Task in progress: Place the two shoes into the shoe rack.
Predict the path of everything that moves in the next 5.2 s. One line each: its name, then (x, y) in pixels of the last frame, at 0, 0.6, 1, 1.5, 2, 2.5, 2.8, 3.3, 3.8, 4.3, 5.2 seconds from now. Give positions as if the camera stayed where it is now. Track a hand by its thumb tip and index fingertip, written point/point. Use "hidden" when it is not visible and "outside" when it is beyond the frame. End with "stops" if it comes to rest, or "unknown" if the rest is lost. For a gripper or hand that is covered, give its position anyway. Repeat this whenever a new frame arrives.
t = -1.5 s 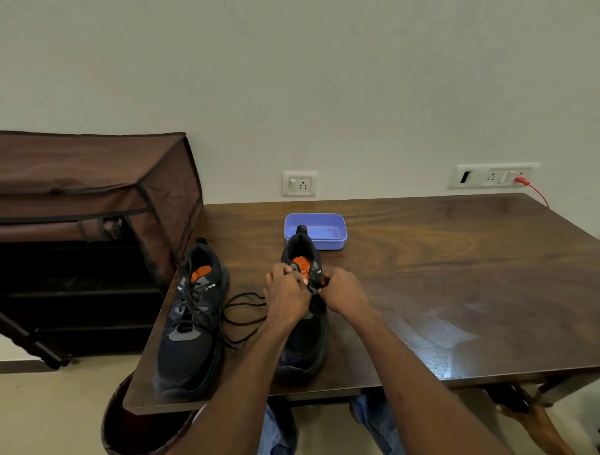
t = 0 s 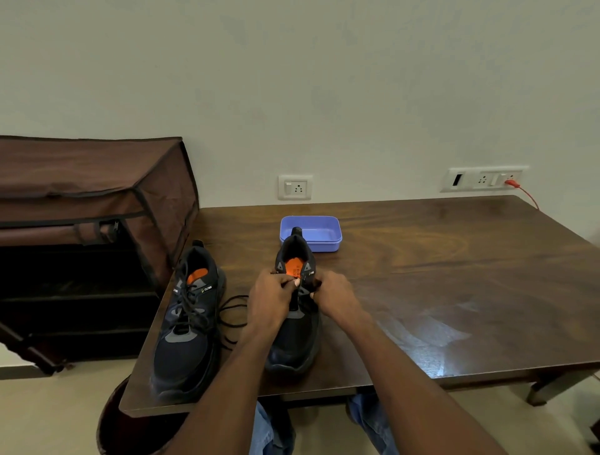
black shoelace: (232, 313) (299, 290) (322, 278) (321, 273) (310, 285) (296, 291) (298, 293) (294, 309) (308, 284) (324, 285) (309, 283)
left hand: (295, 279)/(295, 283) (290, 275)/(291, 263) (287, 279)/(288, 269) (289, 281)/(291, 269) (288, 280)/(292, 271) (280, 285)/(283, 283) (273, 289)/(268, 305) (296, 330)/(298, 339) (297, 279)/(301, 267) (284, 278)/(280, 248) (304, 279)/(306, 278)
right hand: (317, 292)/(313, 290) (308, 285)/(308, 292) (398, 263)/(406, 267) (344, 264)/(339, 270) (307, 289)/(304, 288) (315, 287)/(318, 290) (327, 283)/(332, 291) (294, 289)/(299, 301) (313, 250)/(310, 249) (321, 270)/(324, 272) (315, 280)/(313, 275)

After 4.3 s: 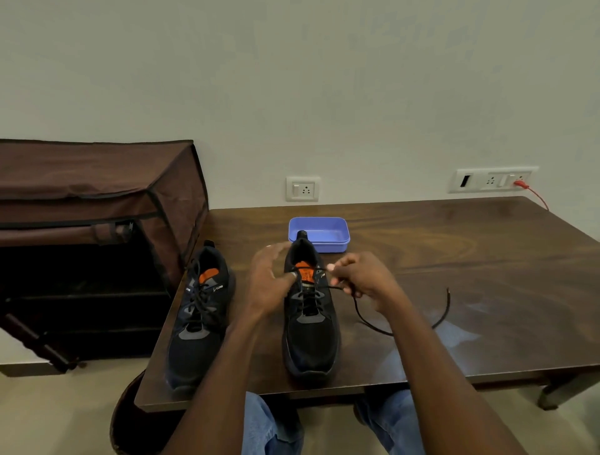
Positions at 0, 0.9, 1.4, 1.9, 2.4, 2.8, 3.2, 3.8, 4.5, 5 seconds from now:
black shoelace: (333, 284) (318, 282) (317, 292) (317, 290) (318, 288) (318, 288) (312, 290) (333, 283) (332, 290) (328, 288)
left hand: (293, 277)/(289, 248) (313, 279)/(315, 278) (307, 278)/(310, 281) (307, 277)/(302, 264) (304, 278)/(304, 273) (311, 276)/(291, 258) (301, 274)/(301, 265) (300, 275)/(296, 263) stops
right hand: (330, 270)/(333, 271) (324, 280)/(322, 275) (332, 281)/(332, 281) (329, 289)/(323, 289) (326, 288)/(323, 289) (326, 287)/(322, 290) (320, 279)/(315, 282) (370, 261)/(376, 247) (334, 273)/(330, 266) (332, 283)/(326, 284)

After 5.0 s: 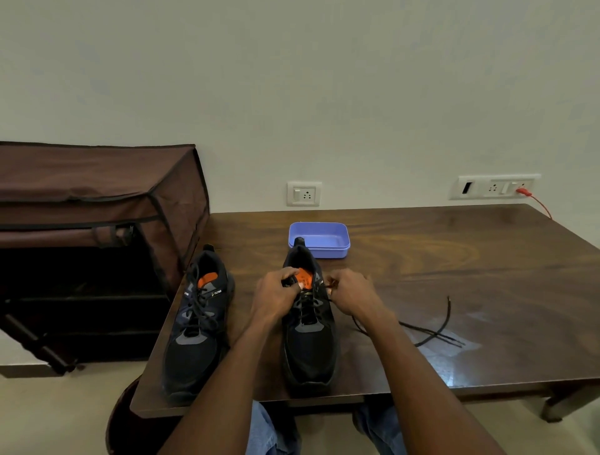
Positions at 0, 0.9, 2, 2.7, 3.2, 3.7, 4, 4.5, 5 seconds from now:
black sneaker with orange tongue: (308, 324) (309, 323) (309, 323) (310, 322) (308, 322) (308, 321) (296, 318) (299, 320) (302, 323)
black shoelace: (328, 294) (334, 281) (305, 293) (304, 296) (302, 296) (302, 295) (284, 282) (291, 286) (300, 296)
left hand: (302, 284)/(297, 267) (277, 279)/(286, 275) (296, 280)/(294, 288) (288, 288)/(291, 288) (290, 294)/(291, 286) (288, 285)/(292, 290) (229, 267)/(230, 262) (264, 272)/(271, 269) (291, 285)/(295, 287)
right hand: (332, 289)/(326, 289) (374, 270)/(372, 277) (302, 285)/(295, 282) (310, 283)/(307, 291) (304, 288)/(299, 291) (310, 279)/(299, 277) (317, 275)/(310, 267) (314, 277)/(306, 280) (308, 277)/(311, 275)

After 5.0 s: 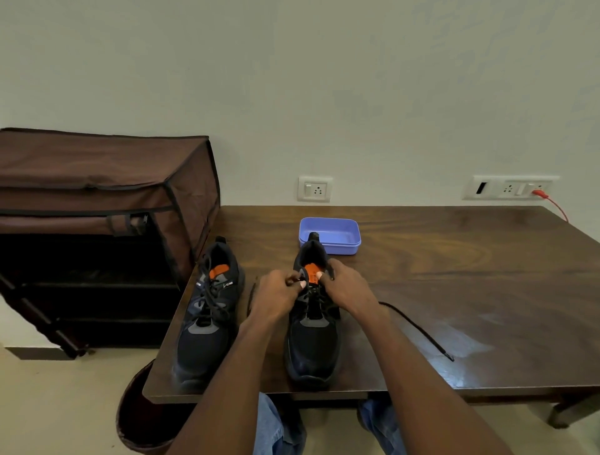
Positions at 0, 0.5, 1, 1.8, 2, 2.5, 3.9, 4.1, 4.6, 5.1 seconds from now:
black shoelace: (311, 291) (310, 287) (312, 288) (319, 280) (318, 280) (309, 286) stops
left hand: (303, 279)/(307, 282) (270, 271)/(273, 273) (294, 279)/(296, 289) (309, 268)/(319, 273) (284, 280)/(293, 275) (300, 278)/(305, 278) (297, 272)/(305, 268) (299, 273)/(308, 268) (297, 276)/(301, 270) (299, 272)/(302, 273)
right hand: (319, 272)/(323, 271) (334, 282)/(332, 283) (335, 285)/(335, 292) (335, 259)/(329, 264) (368, 269)/(368, 277) (319, 284)/(308, 283) (318, 273)/(307, 278) (316, 274)/(307, 281) (313, 271)/(304, 272) (315, 275)/(307, 280)

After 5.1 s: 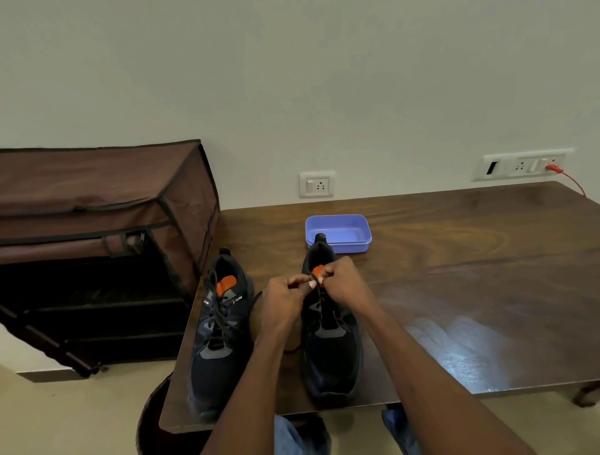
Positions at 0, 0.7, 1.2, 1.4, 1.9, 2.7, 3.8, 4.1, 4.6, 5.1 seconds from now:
black shoelace: (321, 296) (317, 293) (300, 287) (310, 296) (316, 297) (322, 287) (328, 287) (326, 287) (327, 295) (329, 297)
left hand: (311, 281)/(315, 281) (305, 281)/(310, 278) (279, 265)/(278, 275) (305, 303)/(298, 310) (302, 312)/(305, 313) (312, 272)/(305, 242) (324, 271)/(332, 270) (317, 269)/(322, 270) (319, 277)/(322, 275) (325, 272)/(328, 277)
right hand: (328, 281)/(321, 289) (332, 271)/(328, 283) (329, 272)/(324, 282) (331, 273)/(325, 274) (330, 272)/(327, 267) (332, 272)/(337, 273) (333, 270)/(333, 269) (343, 256)/(341, 269) (342, 286)/(344, 287) (341, 288)/(341, 287)

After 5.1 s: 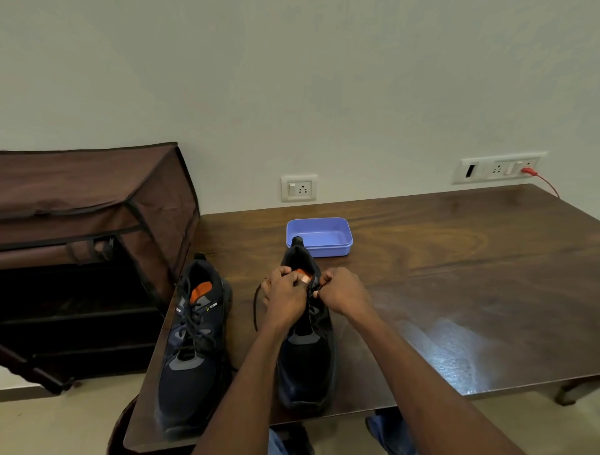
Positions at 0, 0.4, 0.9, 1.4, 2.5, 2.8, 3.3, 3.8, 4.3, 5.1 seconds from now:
black sneaker with orange tongue: (305, 333) (305, 333) (305, 334) (306, 336) (309, 335) (310, 336) (320, 335) stops
black shoelace: (307, 302) (307, 301) (309, 298) (330, 279) (323, 296) (316, 298) (322, 298) (324, 298) (315, 295) (314, 280)
left hand: (303, 277)/(306, 282) (306, 276)/(305, 276) (305, 268)/(303, 276) (289, 273)/(298, 286) (288, 288)/(287, 299) (286, 289)/(283, 304) (287, 288)/(278, 303) (314, 297)/(325, 291) (304, 286)/(309, 282) (308, 278)/(309, 289)
right hand: (319, 293)/(319, 292) (319, 288)/(322, 290) (321, 281)/(319, 289) (390, 261)/(389, 266) (336, 286)/(336, 284) (333, 288)/(332, 297) (341, 284)/(342, 295) (325, 281)/(320, 288) (318, 304)/(321, 304) (326, 274)/(317, 274)

